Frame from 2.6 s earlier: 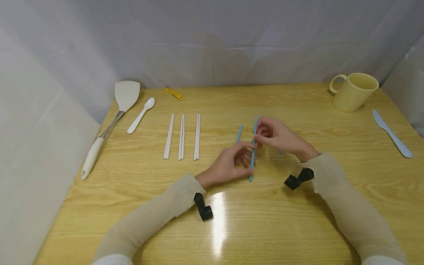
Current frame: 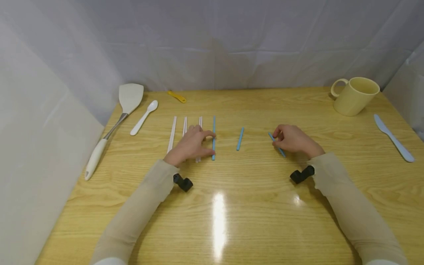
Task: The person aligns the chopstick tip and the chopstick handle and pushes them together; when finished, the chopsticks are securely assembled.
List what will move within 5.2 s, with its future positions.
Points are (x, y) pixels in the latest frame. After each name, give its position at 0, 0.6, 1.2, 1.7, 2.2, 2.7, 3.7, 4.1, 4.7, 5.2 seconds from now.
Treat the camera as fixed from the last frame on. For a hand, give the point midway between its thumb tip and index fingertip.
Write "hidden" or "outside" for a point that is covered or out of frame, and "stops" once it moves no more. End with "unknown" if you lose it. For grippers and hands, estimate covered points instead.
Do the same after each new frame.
blue chopstick handle: (240, 139) (240, 139) (241, 139) (242, 139) (249, 140) (256, 149) (260, 154) (260, 154) (260, 155) (261, 165)
blue chopstick tip: (277, 144) (277, 144) (277, 143) (276, 139) (279, 126) (272, 122) (269, 121) (269, 120) (267, 122) (262, 130)
left hand: (211, 145) (225, 142) (234, 143) (232, 147) (238, 149) (249, 158) (251, 161) (251, 161) (251, 162) (257, 154)
right hand: (266, 141) (267, 139) (266, 140) (267, 134) (271, 121) (265, 119) (263, 118) (262, 120) (259, 124) (255, 129)

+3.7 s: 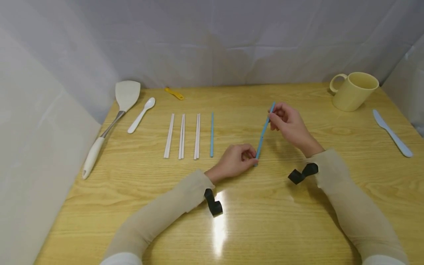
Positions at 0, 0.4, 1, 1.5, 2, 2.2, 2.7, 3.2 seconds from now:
blue chopstick handle: (259, 152) (259, 151) (259, 152) (260, 162) (252, 160) (242, 156) (236, 153) (227, 152)
blue chopstick tip: (268, 119) (268, 119) (265, 121) (261, 129) (253, 127) (244, 125) (234, 130) (226, 129)
left hand: (250, 159) (250, 159) (250, 160) (256, 151) (249, 149) (239, 147) (233, 150) (225, 150)
right hand: (262, 115) (261, 117) (257, 121) (254, 126) (256, 118) (256, 119) (256, 124) (261, 120)

